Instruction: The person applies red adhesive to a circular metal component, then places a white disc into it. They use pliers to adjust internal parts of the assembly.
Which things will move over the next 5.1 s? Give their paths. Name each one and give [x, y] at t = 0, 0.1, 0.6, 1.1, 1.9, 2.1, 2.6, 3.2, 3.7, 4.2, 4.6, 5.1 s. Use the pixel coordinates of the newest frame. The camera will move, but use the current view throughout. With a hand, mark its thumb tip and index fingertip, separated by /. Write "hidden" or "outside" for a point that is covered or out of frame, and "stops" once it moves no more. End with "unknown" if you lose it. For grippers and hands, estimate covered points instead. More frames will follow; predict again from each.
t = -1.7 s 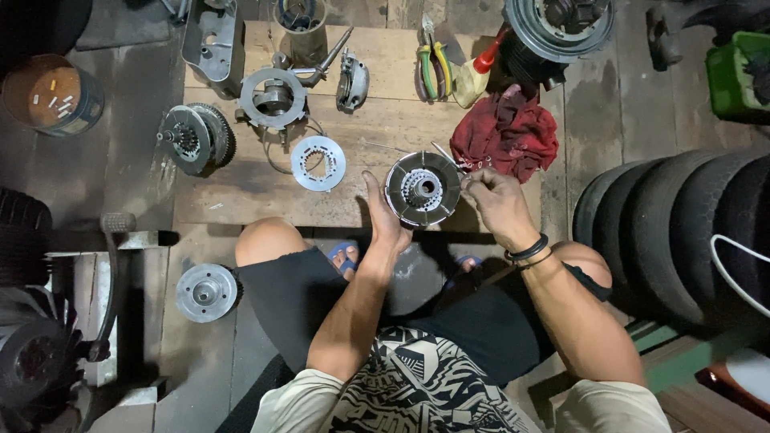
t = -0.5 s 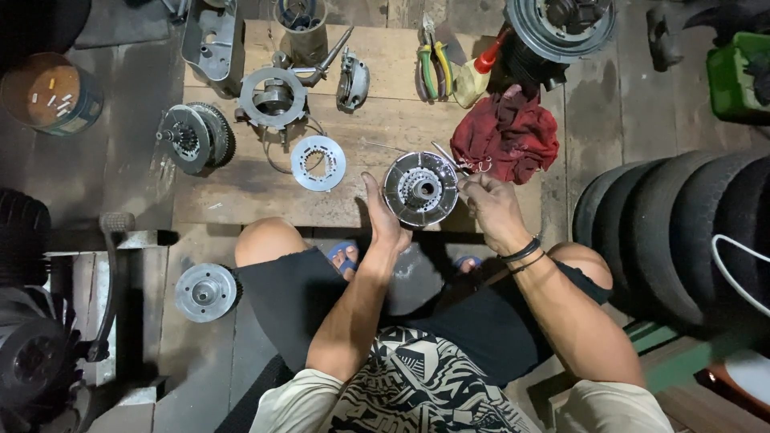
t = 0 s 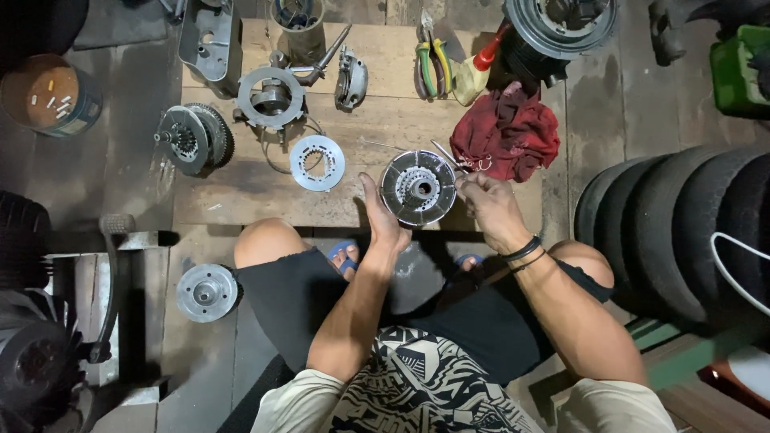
dark clutch friction ring: [419, 186] [418, 186] [419, 180] [398, 125] [390, 129] [393, 130] [407, 137] [401, 135] [404, 139] [406, 142] [405, 145] [400, 140]
metal clutch hub with splined shaft: [419, 188] [420, 188] [419, 180] [398, 122] [391, 127] [394, 128] [409, 137] [403, 133] [406, 137] [407, 142] [408, 145] [402, 141]
left hand: [360, 174]/[394, 159] [360, 175]/[392, 159] [360, 164]/[395, 152] [338, 94]/[376, 87] [344, 106]/[374, 99] [342, 106]/[369, 101] [362, 105]/[388, 98] [351, 104]/[381, 107] [359, 109]/[380, 104] [364, 108]/[384, 103] [363, 114]/[383, 100] [355, 119]/[369, 98]
right hand: [460, 185]/[455, 187] [460, 187]/[457, 188] [471, 165]/[477, 150] [516, 138]/[527, 128] [522, 124]/[532, 89] [506, 141]/[508, 106] [495, 156]/[510, 120] [403, 194]/[404, 154] [428, 193]/[392, 153] [479, 172]/[420, 165] [485, 162]/[451, 140] [454, 203]/[435, 148]

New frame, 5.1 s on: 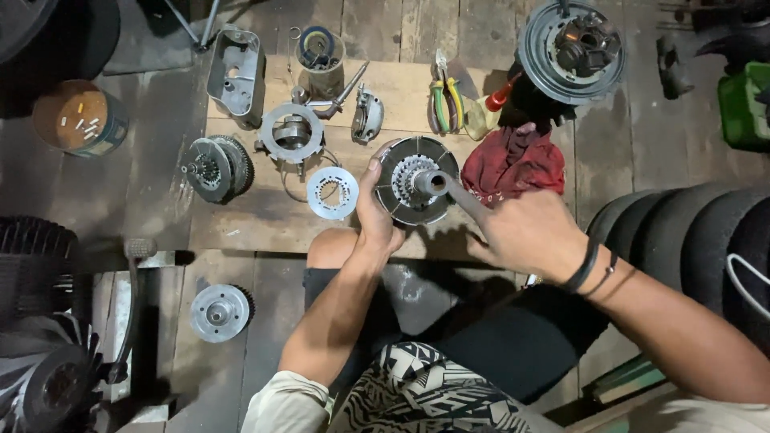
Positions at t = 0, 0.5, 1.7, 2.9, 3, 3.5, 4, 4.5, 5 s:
dark clutch friction ring: [416, 180] [413, 182] [435, 207] [432, 192] [426, 187] [414, 177] [414, 178] [403, 175] [361, 172]
metal clutch hub with splined shaft: [419, 182] [415, 185] [435, 209] [433, 192] [428, 186] [418, 176] [416, 177] [404, 175] [361, 170]
left hand: [374, 161]/[388, 140] [372, 161]/[390, 137] [404, 168]/[436, 152] [397, 162]/[418, 151] [389, 161]/[409, 151] [362, 155]/[384, 145] [366, 156]/[388, 145] [356, 160]/[379, 151] [309, 164]/[334, 154]
right hand: [468, 246]/[450, 191] [465, 222]/[439, 157] [474, 211]/[437, 157] [503, 217]/[467, 173] [500, 230]/[466, 177] [386, 275]/[418, 234] [425, 283]/[454, 245] [474, 216]/[477, 179] [496, 191]/[496, 182]

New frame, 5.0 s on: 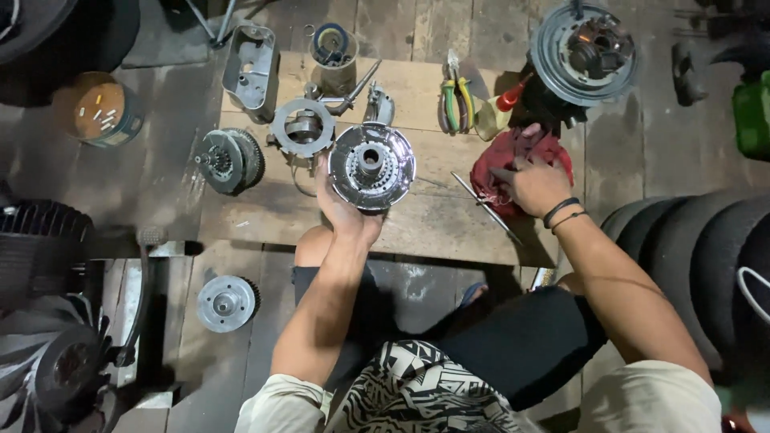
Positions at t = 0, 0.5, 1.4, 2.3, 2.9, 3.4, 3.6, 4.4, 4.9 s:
dark clutch friction ring: [372, 166] [311, 169] [194, 204] [433, 163] [435, 183] [555, 182] [585, 181] [439, 191] [429, 197]
metal clutch hub with splined shaft: [372, 164] [309, 168] [189, 206] [433, 161] [436, 182] [556, 183] [587, 182] [439, 190] [427, 196]
left hand: [321, 156]/[346, 147] [257, 171]/[287, 151] [158, 230]/[170, 195] [391, 123]/[402, 141] [403, 156]/[411, 172] [490, 192]/[495, 160] [501, 198]/[512, 163] [413, 193]/[410, 179] [405, 196]/[402, 186]
right hand: [505, 191]/[506, 183] [503, 170]/[509, 161] [474, 170]/[475, 155] [457, 148]/[453, 123] [467, 167]/[462, 146] [597, 179]/[611, 144] [616, 187]/[634, 154] [466, 180]/[467, 154] [454, 183]/[453, 167]

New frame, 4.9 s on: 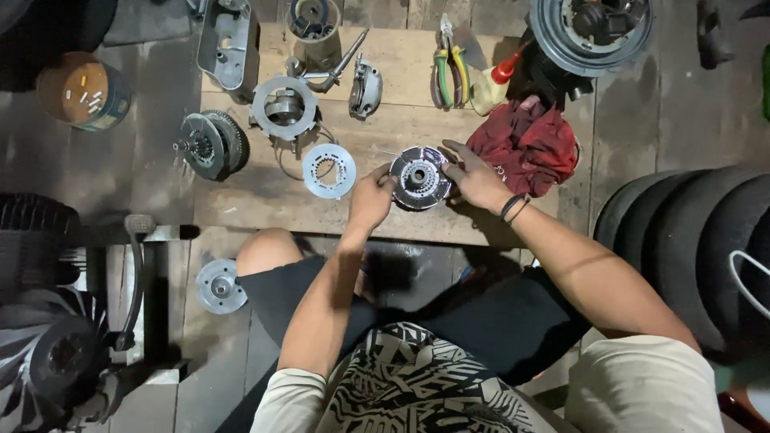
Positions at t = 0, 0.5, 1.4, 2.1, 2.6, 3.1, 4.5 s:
dark clutch friction ring: [421, 178] [405, 178] [412, 175] [484, 138] [470, 151] [425, 177] [468, 165]
metal clutch hub with splined shaft: [420, 177] [402, 178] [409, 174] [483, 136] [470, 150] [424, 176] [470, 164]
green and yellow cutting pliers: [450, 61] [450, 61] [450, 61] [455, 56] [427, 112] [383, 191] [384, 196]
brown-handled combination pliers: [452, 76] [452, 76] [452, 76] [452, 76] [452, 76] [452, 76] [428, 100]
left hand: [395, 178]/[393, 167] [363, 176]/[362, 166] [375, 174]/[373, 165] [461, 80]/[435, 74] [415, 123]/[401, 118] [378, 190]/[370, 191] [416, 127]/[406, 120]
right hand: [449, 162]/[448, 144] [427, 168]/[427, 139] [436, 168]/[434, 140] [518, 144]/[532, 124] [511, 153]/[524, 135] [456, 183]/[465, 164] [500, 174]/[516, 158]

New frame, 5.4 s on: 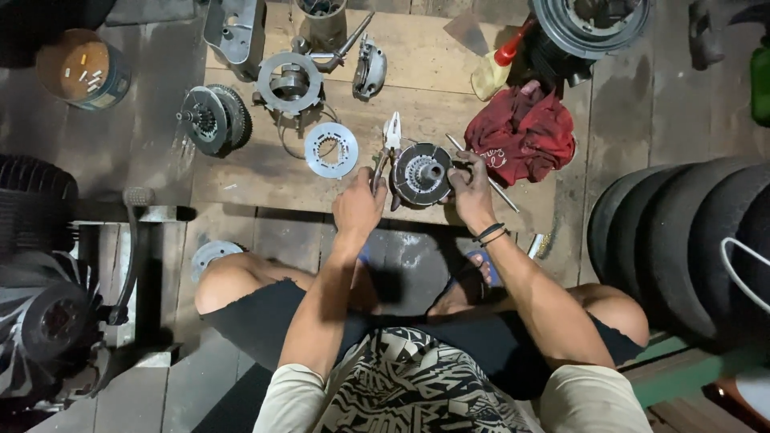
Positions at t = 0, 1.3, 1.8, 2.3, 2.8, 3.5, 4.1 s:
brown-handled combination pliers: [390, 154] [381, 131] [379, 121] stops
left hand: [381, 183]/[371, 182] [383, 156]/[373, 159] [385, 143]/[367, 143] [378, 166]/[372, 164] [386, 161]/[383, 166] [395, 173]/[394, 175] [396, 172]/[391, 174]

